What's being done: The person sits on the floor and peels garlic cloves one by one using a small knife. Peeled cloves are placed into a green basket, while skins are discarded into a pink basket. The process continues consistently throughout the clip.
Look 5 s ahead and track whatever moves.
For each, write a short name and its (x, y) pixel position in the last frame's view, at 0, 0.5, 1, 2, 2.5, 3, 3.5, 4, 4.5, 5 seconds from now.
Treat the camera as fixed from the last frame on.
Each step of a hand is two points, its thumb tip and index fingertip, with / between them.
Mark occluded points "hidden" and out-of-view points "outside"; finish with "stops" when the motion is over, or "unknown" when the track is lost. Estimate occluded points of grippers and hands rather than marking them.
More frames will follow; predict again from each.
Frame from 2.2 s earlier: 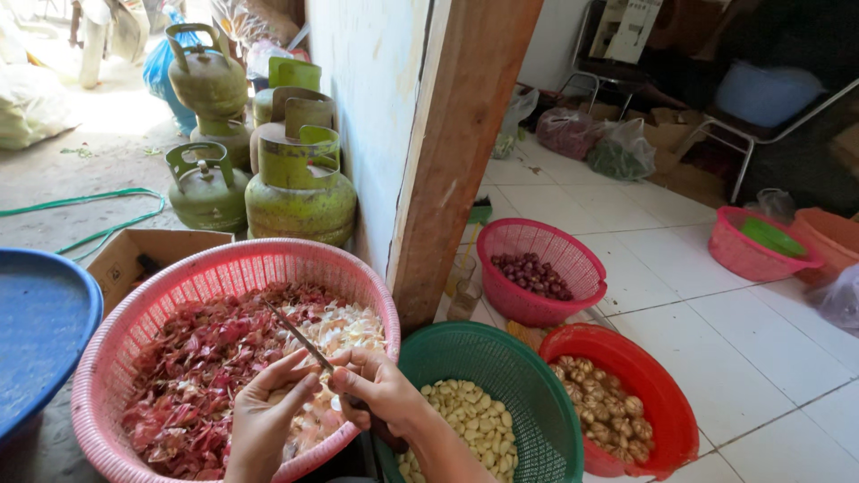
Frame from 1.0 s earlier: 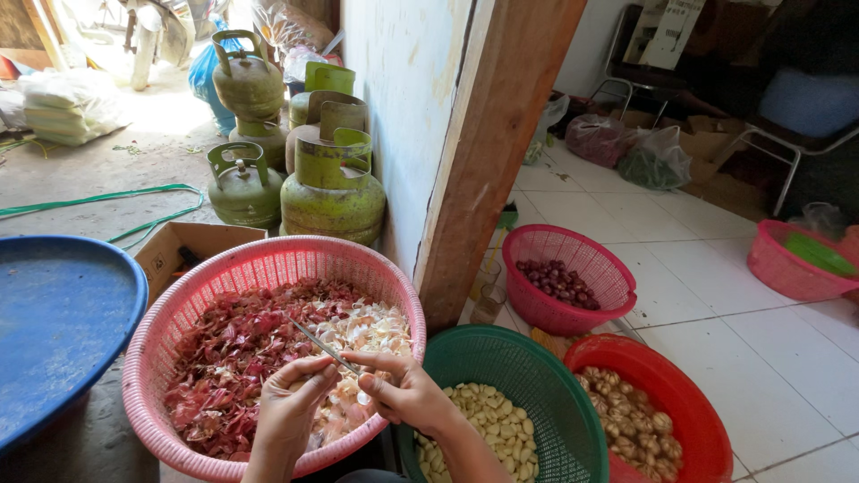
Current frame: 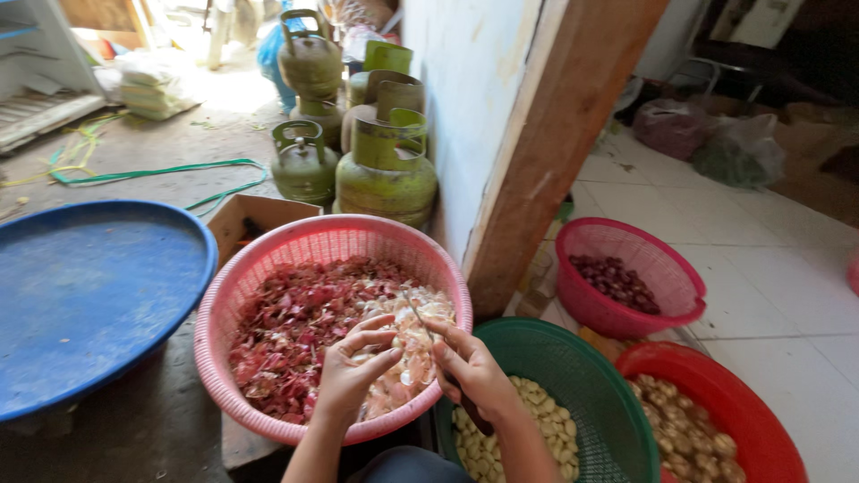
small dark-handled knife: (442, 354) (406, 353) (416, 361) (463, 319) (474, 286) (441, 307) (423, 338) (410, 329) (407, 316) (428, 301)
single garlic clove: (397, 342) (397, 344) (389, 342) (448, 349) hidden hidden hidden hidden hidden hidden
small bunch of garlic cloves: hidden hidden hidden hidden hidden (407, 349) (382, 331) (393, 329) (397, 325) (401, 324)
left hand: (396, 353)/(396, 338) (391, 349)/(391, 337) (381, 341)/(385, 329) (444, 358)/(440, 353) (481, 340)/(491, 354) (401, 340)/(400, 312) (364, 323)/(380, 318) (393, 318)/(395, 322) (401, 320)/(397, 323) (386, 326)/(389, 310)
right hand: (433, 345)/(417, 322) (411, 366)/(397, 336) (421, 358)/(404, 340) (471, 327)/(454, 310) (496, 305)/(475, 289) (436, 325)/(437, 319) (419, 342)/(418, 328) (399, 340)/(397, 329) (403, 331)/(400, 326) (422, 311)/(409, 307)

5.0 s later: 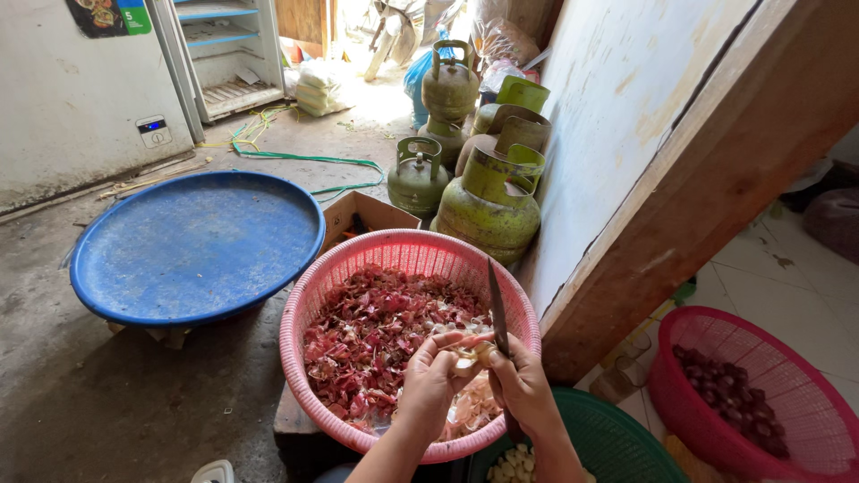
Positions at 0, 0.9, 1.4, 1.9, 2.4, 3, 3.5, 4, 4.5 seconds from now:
small dark-handled knife: (502, 343) (480, 363) (477, 366) (527, 355) (510, 373) (487, 384) (483, 385) (498, 389) (530, 389)
small bunch of garlic cloves: (468, 357) (459, 374) (453, 372) (454, 372) (470, 358) (452, 374) (460, 377) (473, 373) (461, 370)
left hand: (453, 353)/(460, 338) (452, 352)/(462, 358) (443, 350)/(451, 355) (434, 332)/(453, 351) (477, 359)/(479, 353) (473, 367)/(479, 357) (468, 372)/(470, 368) (467, 365)/(475, 366) (475, 375)/(481, 355)
right hand: (493, 351)/(480, 343) (463, 370)/(465, 349) (459, 377)/(461, 362) (500, 366)/(499, 357) (490, 377)/(495, 350) (492, 397)/(494, 348) (485, 396)/(482, 365) (506, 388)/(494, 377) (530, 370)/(521, 346)

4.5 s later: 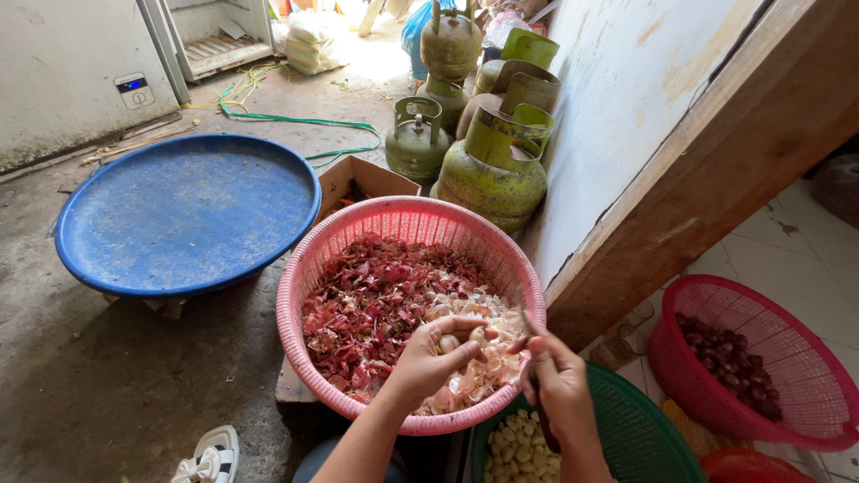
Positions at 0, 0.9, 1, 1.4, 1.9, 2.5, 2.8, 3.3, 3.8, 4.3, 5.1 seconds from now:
small dark-handled knife: (533, 357) (500, 360) (505, 362) (556, 354) (554, 371) (513, 342) (509, 335) (516, 329) (528, 334) (491, 345) (476, 343)
small bunch of garlic cloves: (463, 339) (460, 337) (460, 338) (476, 354) (447, 341) (438, 324) (459, 328) (478, 335) (477, 332) (451, 325) (454, 330)
left hand: (478, 344)/(484, 324) (477, 338)/(476, 325) (476, 336)/(478, 328) (490, 353)/(494, 350) (449, 321)/(466, 325) (443, 318)/(451, 302) (464, 327)/(462, 324) (474, 334)/(473, 332) (477, 330)/(483, 322) (463, 319)/(466, 325) (464, 322)/(467, 326)
right hand: (533, 339)/(524, 314) (510, 362)/(490, 337) (515, 360)/(495, 337) (567, 353)/(544, 327) (545, 366)/(537, 327) (498, 350)/(496, 336) (481, 349)/(486, 326) (484, 343)/(484, 335) (498, 344)/(495, 333) (500, 357)/(490, 319) (475, 351)/(475, 328)

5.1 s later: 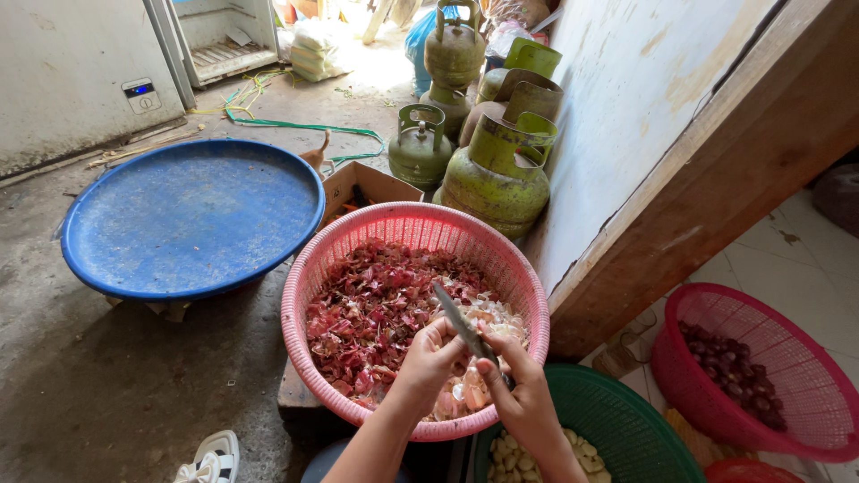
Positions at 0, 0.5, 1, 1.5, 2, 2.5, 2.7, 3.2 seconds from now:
small dark-handled knife: (482, 353) (500, 359) (500, 363) (540, 345) (487, 347) (500, 360) (502, 361) (537, 372)
small bunch of garlic cloves: (459, 339) (474, 338) (479, 341) (485, 342) (479, 326) (479, 327) (479, 328) (478, 339)
left hand: (469, 332)/(472, 336) (474, 336)/(476, 337) (481, 343)/(485, 345) (482, 345)/(492, 340) (476, 336)/(480, 326) (476, 336)/(481, 325) (473, 332)/(479, 320) (476, 339)/(483, 339)
right hand: (481, 360)/(481, 338) (513, 350)/(493, 346) (513, 364)/(493, 352) (547, 340)/(529, 323) (493, 362)/(494, 323) (509, 354)/(491, 329) (515, 356)/(489, 339) (549, 361)/(521, 357)

